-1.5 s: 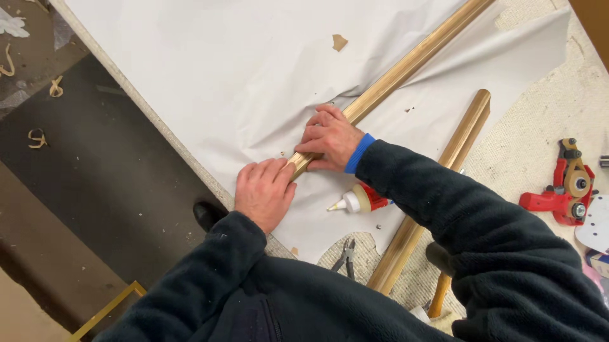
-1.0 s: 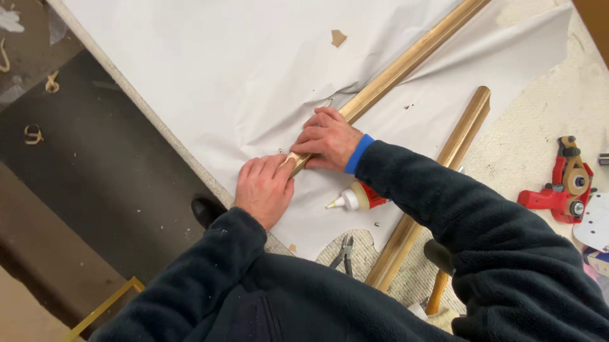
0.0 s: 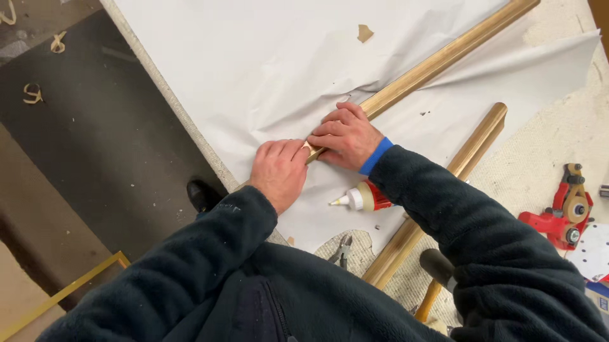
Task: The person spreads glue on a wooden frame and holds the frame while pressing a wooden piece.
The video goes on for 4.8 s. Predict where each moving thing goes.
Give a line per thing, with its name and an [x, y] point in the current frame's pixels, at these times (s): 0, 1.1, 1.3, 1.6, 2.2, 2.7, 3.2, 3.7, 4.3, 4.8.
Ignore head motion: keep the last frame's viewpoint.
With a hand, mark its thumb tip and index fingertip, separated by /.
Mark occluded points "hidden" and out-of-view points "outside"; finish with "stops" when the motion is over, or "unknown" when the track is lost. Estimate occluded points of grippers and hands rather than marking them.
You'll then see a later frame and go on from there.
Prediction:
gold wooden picture frame: [411, 81] [407, 80] [409, 84] [407, 80] [399, 84] [387, 90] [340, 99] [263, 107] [300, 98] [358, 93]
left hand: [305, 170]/[306, 150] [297, 181]/[301, 171] [283, 180]/[285, 172] [275, 188]/[280, 178] [251, 204]/[244, 188] [259, 195]/[256, 184] [236, 214]/[216, 196] [239, 212]/[222, 189] [246, 203]/[238, 182] [245, 200]/[240, 183]
right hand: [317, 155]/[311, 140] [312, 157]/[313, 144] [312, 156]/[314, 143] [312, 156]/[312, 143] [314, 155]/[314, 144] [305, 163]/[306, 142] [266, 181]/[264, 170] [264, 177]/[258, 173] [261, 178]/[258, 170] [269, 178]/[268, 170]

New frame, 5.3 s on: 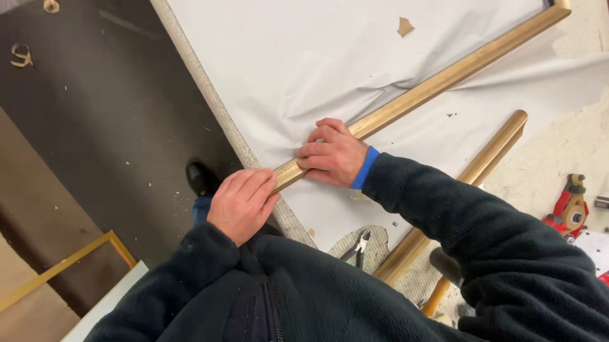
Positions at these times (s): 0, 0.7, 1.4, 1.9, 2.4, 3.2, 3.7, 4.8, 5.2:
gold wooden picture frame: [419, 96] [423, 96] [422, 95] [426, 95] [426, 94] [433, 92] [435, 91] [444, 87] [444, 88]
left hand: [279, 191]/[278, 178] [278, 195]/[276, 175] [284, 193]/[277, 175] [290, 184]/[290, 166] [305, 177]/[304, 162] [312, 173]/[313, 157] [318, 168]/[320, 154] [326, 165]/[329, 146] [326, 165]/[328, 148]
right hand: [300, 174]/[299, 164] [295, 177]/[293, 166] [304, 173]/[300, 161] [317, 165]/[313, 152] [320, 162]/[315, 150] [332, 159]/[331, 140] [333, 157]/[332, 140] [347, 150]/[346, 125] [346, 151]/[345, 128]

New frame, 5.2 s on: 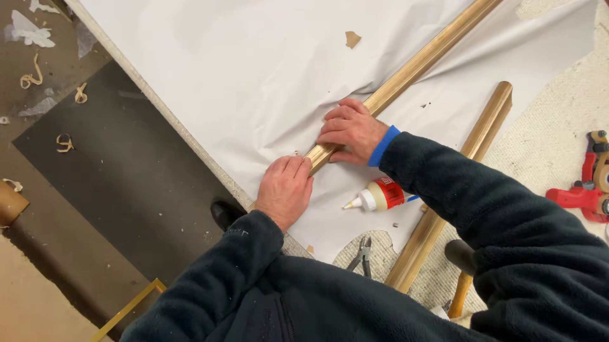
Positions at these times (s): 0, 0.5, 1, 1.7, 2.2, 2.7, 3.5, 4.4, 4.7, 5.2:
gold wooden picture frame: [401, 81] [402, 79] [395, 84] [393, 85] hidden hidden [370, 86] [336, 107] [321, 114] [274, 133]
left hand: [310, 179]/[307, 162] [309, 180]/[306, 163] [297, 190]/[295, 174] [296, 189]/[293, 172] [308, 193]/[307, 176] [277, 171]/[286, 156] [275, 204]/[264, 188] [256, 213]/[248, 207] [249, 228]/[229, 202] [249, 223]/[230, 203]
right hand: [325, 161]/[319, 140] [324, 162]/[313, 145] [317, 171]/[303, 153] [303, 177]/[295, 167] unknown

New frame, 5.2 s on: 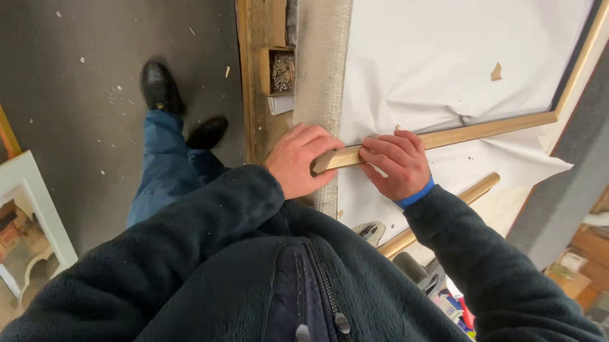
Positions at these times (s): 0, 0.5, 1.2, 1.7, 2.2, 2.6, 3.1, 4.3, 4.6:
gold wooden picture frame: [457, 136] [427, 118] [437, 113] [480, 132] [493, 142] [485, 144] [360, 160] [366, 156] [365, 154]
left hand: [335, 172]/[342, 146] [334, 171]/[337, 146] [334, 159]/[334, 157] [340, 159]/[340, 155] [344, 164]/[346, 152] [347, 165]/[352, 152] [344, 169]/[355, 157] [350, 165]/[364, 156] [347, 165]/[365, 157]
right hand: [359, 163]/[360, 153] [355, 161]/[357, 144] [353, 159]/[352, 142] [358, 159]/[358, 147] [363, 163]/[361, 146] [364, 166]/[365, 154] [366, 168]/[363, 159] [366, 159]/[369, 153] [367, 160]/[370, 153]

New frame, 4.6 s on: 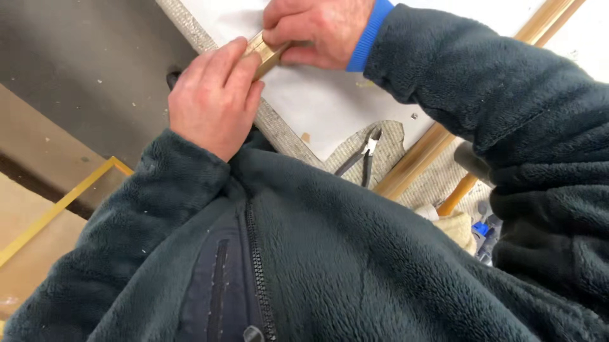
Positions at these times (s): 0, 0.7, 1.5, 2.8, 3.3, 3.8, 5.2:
white glue bottle with red label: hidden hidden hidden [465, 84] [465, 84] [423, 87] outside
gold wooden picture frame: [265, 51] [278, 44] outside outside outside outside hidden
left hand: [256, 80]/[255, 57] [261, 76]/[255, 58] [278, 61]/[272, 39] [296, 54]/[289, 31] [293, 27]/[288, 28] [291, 21]/[287, 23] unknown
right hand: [276, 57]/[272, 45] [289, 48]/[286, 28] [304, 32]/[302, 12] [325, 20]/outside [416, 139]/[428, 136] [424, 81]/[418, 43] [319, 296]/[318, 305]

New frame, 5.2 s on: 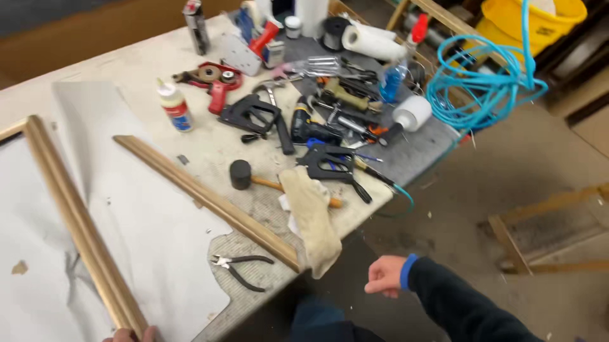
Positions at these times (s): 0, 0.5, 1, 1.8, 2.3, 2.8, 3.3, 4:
right hand: [364, 288]/[375, 287] [399, 159]/[404, 174] [394, 157]/[403, 170] [394, 160]/[407, 173] [392, 161]/[405, 174] [479, 98]/[479, 97] [395, 151]/[401, 167] [395, 149]/[401, 157]

